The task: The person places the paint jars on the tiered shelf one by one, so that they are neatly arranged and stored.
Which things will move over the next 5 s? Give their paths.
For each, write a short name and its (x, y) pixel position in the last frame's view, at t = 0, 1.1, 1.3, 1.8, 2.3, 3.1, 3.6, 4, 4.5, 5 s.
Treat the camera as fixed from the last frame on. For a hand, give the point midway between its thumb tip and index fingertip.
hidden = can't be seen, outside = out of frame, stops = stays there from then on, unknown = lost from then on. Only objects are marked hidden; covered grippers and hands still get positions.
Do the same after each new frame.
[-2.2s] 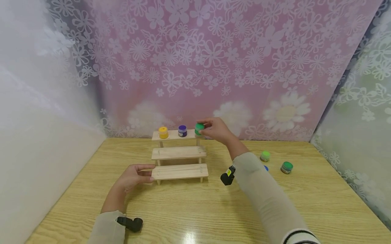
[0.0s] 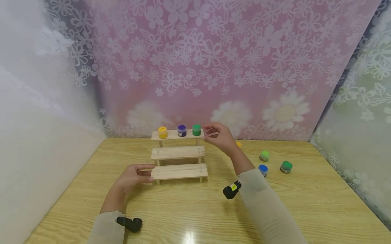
right hand: (207, 133) (217, 144) (221, 146) (231, 150) (243, 154) (259, 158) (264, 161) (264, 164) stops

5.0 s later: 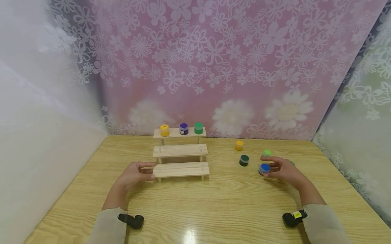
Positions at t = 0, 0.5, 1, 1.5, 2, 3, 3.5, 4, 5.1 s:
blue paint jar: (264, 169) (264, 170) (261, 167) (257, 163) (252, 162) (235, 157) (225, 154) (216, 152) (201, 149)
right hand: (267, 166) (266, 168) (263, 165) (259, 162) (255, 161) (238, 156) (228, 152) (219, 151) (203, 148)

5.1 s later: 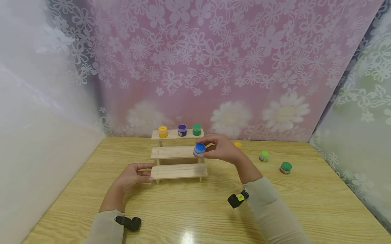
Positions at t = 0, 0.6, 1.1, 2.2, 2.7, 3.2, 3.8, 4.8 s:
blue paint jar: (199, 150) (191, 150) (180, 150) (165, 148) stops
right hand: (202, 149) (194, 149) (183, 148) (167, 148) (164, 148) (166, 148) (173, 148) (183, 149)

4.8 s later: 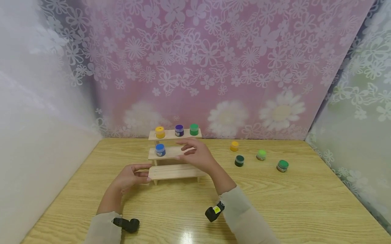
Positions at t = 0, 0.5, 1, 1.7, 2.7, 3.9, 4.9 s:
right hand: (180, 149) (189, 151) (199, 153) (216, 154) (238, 150) (244, 159) (241, 158)

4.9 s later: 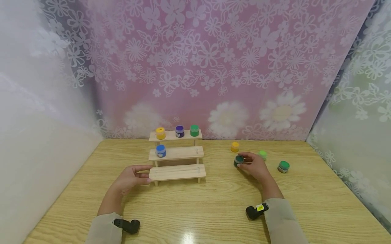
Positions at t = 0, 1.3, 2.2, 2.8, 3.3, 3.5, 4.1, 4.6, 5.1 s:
dark green paint jar: (239, 161) (226, 156) (216, 158) (208, 162) (201, 164) (198, 163) (190, 154) (186, 150) (181, 150)
right hand: (242, 159) (229, 154) (219, 156) (211, 160) (205, 162) (202, 161) (193, 154) (189, 149) (184, 149)

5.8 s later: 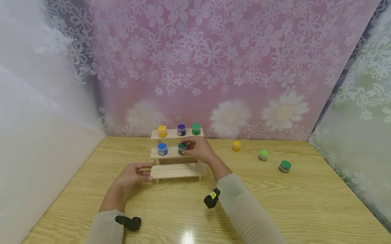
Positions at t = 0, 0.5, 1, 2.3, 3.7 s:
right hand: (186, 147) (190, 146) (195, 146) (221, 146) (244, 145)

